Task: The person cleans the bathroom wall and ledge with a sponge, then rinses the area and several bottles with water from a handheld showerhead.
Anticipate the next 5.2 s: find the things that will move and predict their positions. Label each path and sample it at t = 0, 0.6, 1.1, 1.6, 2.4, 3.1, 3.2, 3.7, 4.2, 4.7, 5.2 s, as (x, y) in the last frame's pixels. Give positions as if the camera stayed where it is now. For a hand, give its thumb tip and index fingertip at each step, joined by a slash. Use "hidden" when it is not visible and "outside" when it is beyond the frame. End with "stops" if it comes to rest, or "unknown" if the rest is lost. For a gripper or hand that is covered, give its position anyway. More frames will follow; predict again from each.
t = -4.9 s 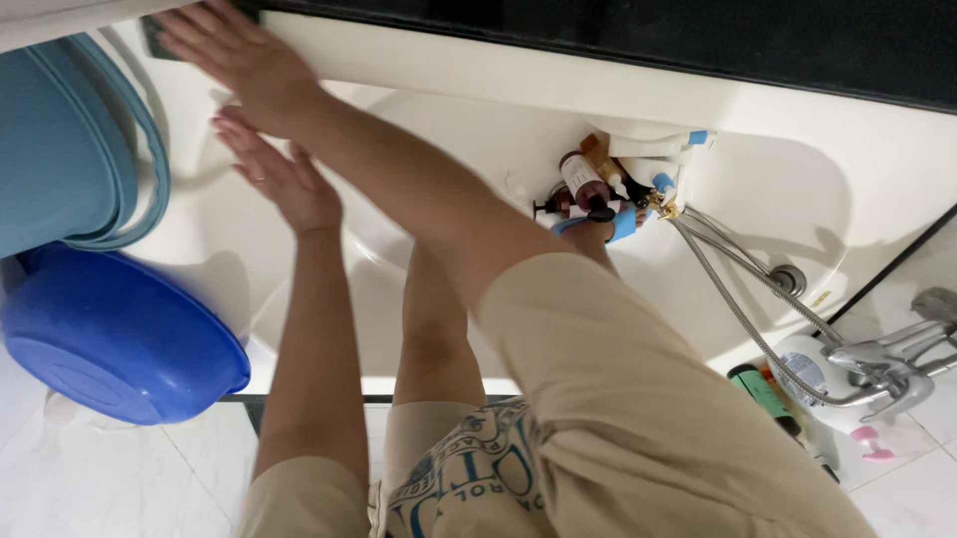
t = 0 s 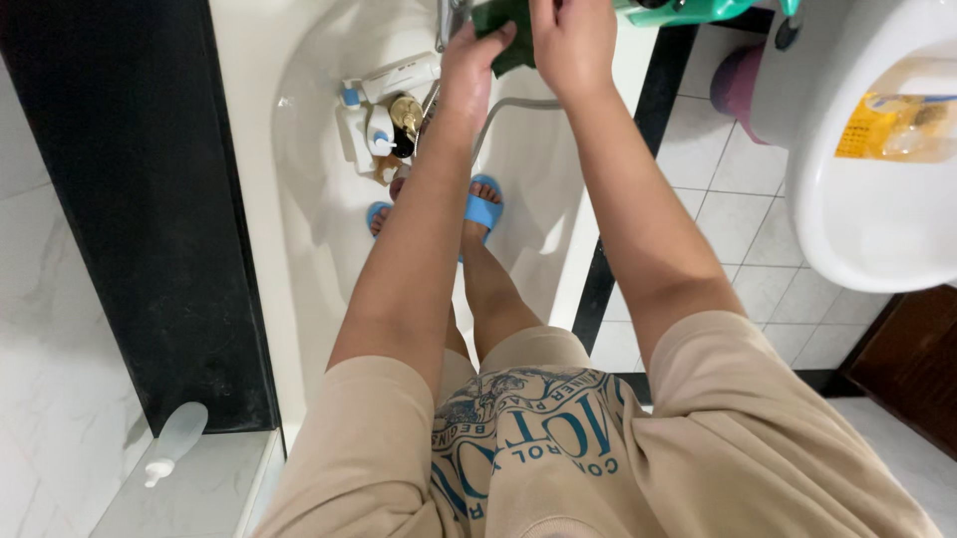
green scouring sponge: (505, 33) (473, 107) (340, 163) (291, 189) (232, 178) (196, 170) (182, 174) (123, 143) (185, 116) (271, 68) (225, 55)
chrome handheld showerhead: hidden (547, 72) (428, 228) (338, 264) (607, 131) (629, 353) (483, 356) hidden hidden hidden hidden
left hand: (509, 34)/(516, 19) (455, 72)/(454, 67) (337, 166)/(339, 151) (285, 194)/(292, 176) (226, 189)/(238, 169) (193, 204)/(191, 163) (188, 210)/(187, 169) (135, 190)/(125, 142) (174, 155)/(159, 88) (264, 110)/(260, 74) (209, 103)/(220, 47)
right hand: outside/(551, 8) (583, 149)/(589, 133) (479, 301)/(488, 267) (415, 329)/(410, 292) (552, 258)/(624, 214) (572, 443)/(677, 403) (548, 456)/(636, 412) outside unknown

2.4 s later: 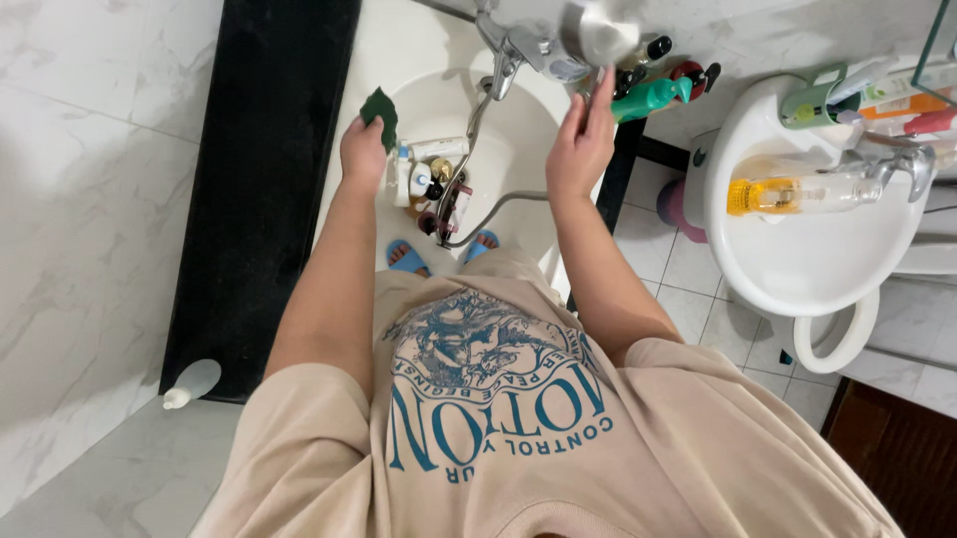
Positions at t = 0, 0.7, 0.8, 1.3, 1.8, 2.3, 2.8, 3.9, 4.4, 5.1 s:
green scouring sponge: (380, 115) (409, 67) (408, 62) (423, 21) (453, 14) (476, 15) outside outside outside outside
chrome handheld showerhead: (601, 30) (611, 39) (575, 28) outside outside outside outside outside outside outside
left hand: (378, 117)/(381, 115) (404, 79)/(402, 68) (407, 76)/(404, 66) (422, 36)/(413, 28) (449, 22)/(443, 7) (471, 26)/(464, 22) outside outside outside outside
right hand: (575, 100)/(606, 68) (587, 130)/(625, 83) (578, 132)/(613, 80) (637, 111)/(689, 58) (880, 108)/outside (917, 164)/outside outside outside outside outside

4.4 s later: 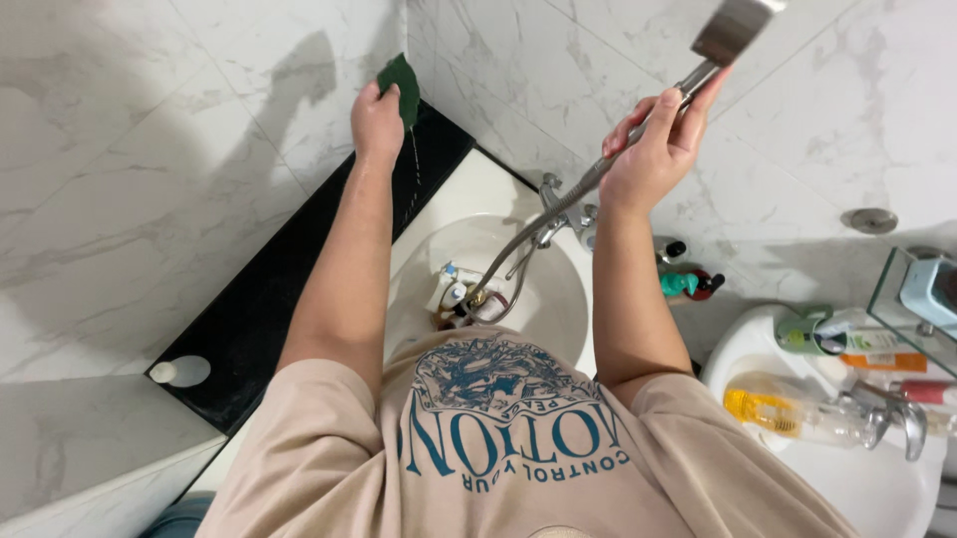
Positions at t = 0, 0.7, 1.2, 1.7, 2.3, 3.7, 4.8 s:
green scouring sponge: (399, 87) (304, 25) (226, 91) (168, 235) (189, 251) (433, 219) (408, 207)
chrome handheld showerhead: (734, 27) outside outside (353, 14) (394, 132) (663, 197) (546, 191)
left hand: (396, 84)/(399, 81) (292, 15)/(298, 9) (213, 80)/(216, 72) (155, 230)/(160, 223) (185, 252)/(189, 247) (432, 224)/(431, 219) (408, 210)/(403, 212)
right hand: (678, 94)/(735, 66) (660, 61)/(703, 17) (529, 26)/outside (372, 88)/(380, 15) (401, 168)/(419, 126) (647, 212)/(682, 193) (536, 191)/(546, 176)

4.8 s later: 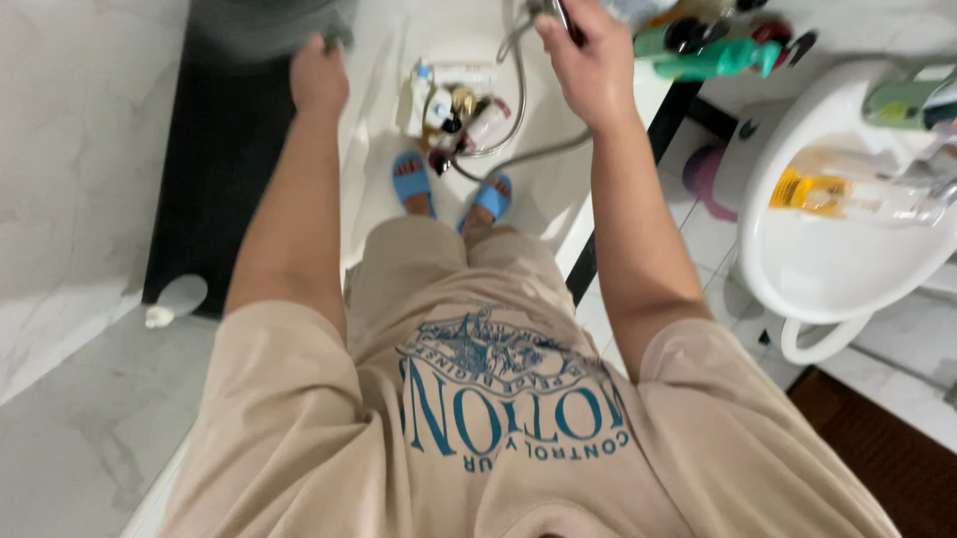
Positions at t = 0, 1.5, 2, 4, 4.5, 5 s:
green scouring sponge: (335, 34) (429, 129) (424, 125) (576, 60) (469, 94) (457, 104)
chrome handheld showerhead: (565, 15) (619, 152) (664, 152) hidden hidden hidden
left hand: (338, 41)/(332, 43) (429, 126)/(428, 124) (424, 122)/(425, 119) (566, 55)/(565, 52) (457, 99)/(457, 93) (453, 99)/(454, 97)
right hand: (548, 17)/outside (596, 208)/(626, 191) (609, 193)/(645, 181) unknown

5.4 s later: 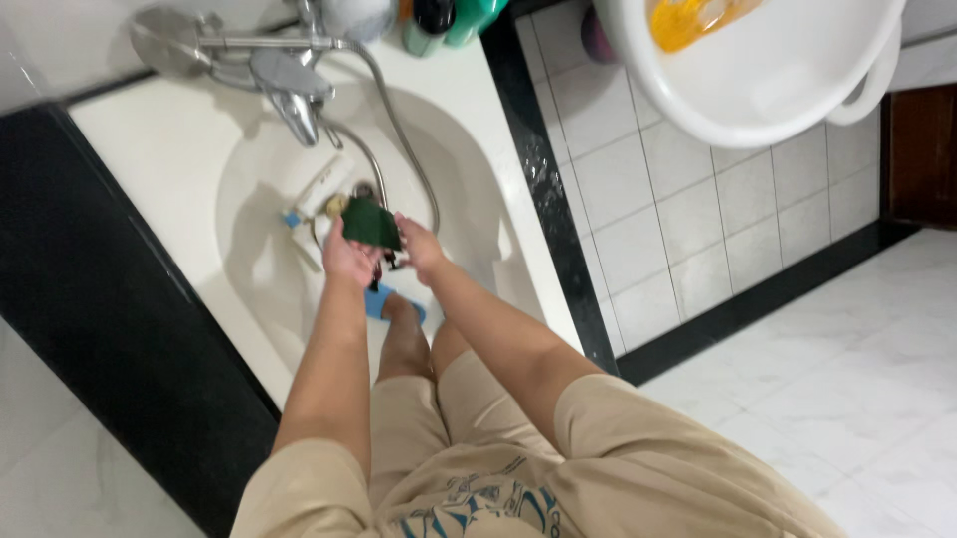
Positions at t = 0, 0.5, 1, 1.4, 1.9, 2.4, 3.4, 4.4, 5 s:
green scouring sponge: (369, 224) (400, 248) (397, 278) (389, 300) (410, 251) (396, 280) (419, 247) (391, 233) (368, 273)
left hand: (339, 220)/(358, 217) (381, 251)/(384, 244) (364, 258)/(374, 259) (358, 287)/(362, 291) (361, 278)/(357, 277) (381, 276)/(370, 278) (374, 280)/(367, 284) (395, 271)/(362, 269) (355, 276)/(352, 281)
right hand: (396, 221)/(395, 221) (407, 233)/(400, 230) (389, 273)/(395, 267) (383, 296)/(382, 299) (411, 243)/(404, 241) (395, 274)/(386, 276) (400, 244)/(412, 247) (380, 232)/(375, 226) (369, 275)/(357, 266)

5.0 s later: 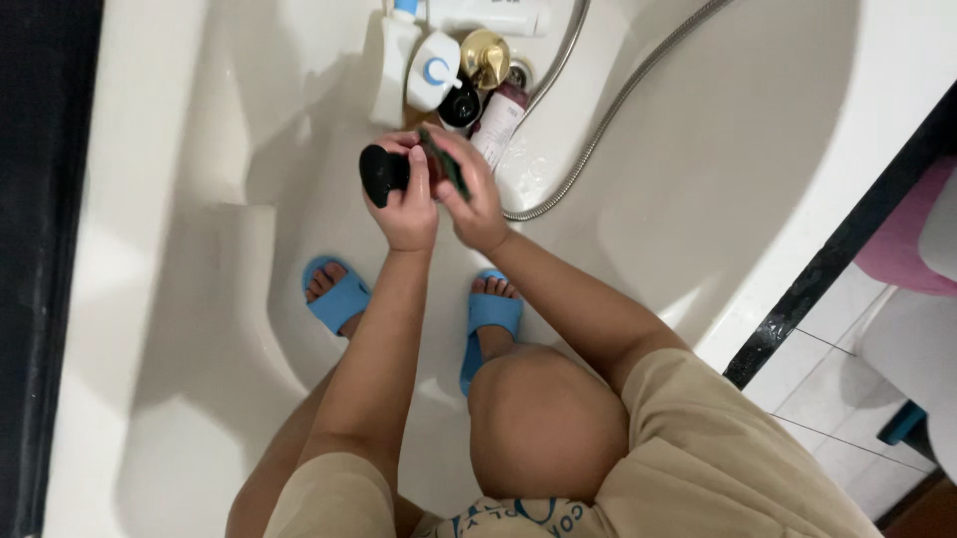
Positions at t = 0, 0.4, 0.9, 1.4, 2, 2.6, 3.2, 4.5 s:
green scouring sponge: (446, 164) (446, 93) (535, 89) (555, 38) outside outside outside (486, 174)
maroon pump bottle: (407, 169) (410, 117) (477, 85) (480, 122) (513, 51) (476, 147) (464, 155) (363, 136)
left hand: (421, 148)/(408, 151) (422, 94)/(409, 96) (468, 48)/outside (509, 116)/(475, 50) (530, 144)/(463, 37) (504, 201)/(478, 108) (496, 190)/(460, 86) (406, 149)/(271, 50)
right hand: (447, 169)/(439, 137) (469, 140)/(459, 79) (512, 109)/(513, 71) (480, 46)/(490, 3) outside outside (449, 47)/outside (513, 141)/(450, 132)

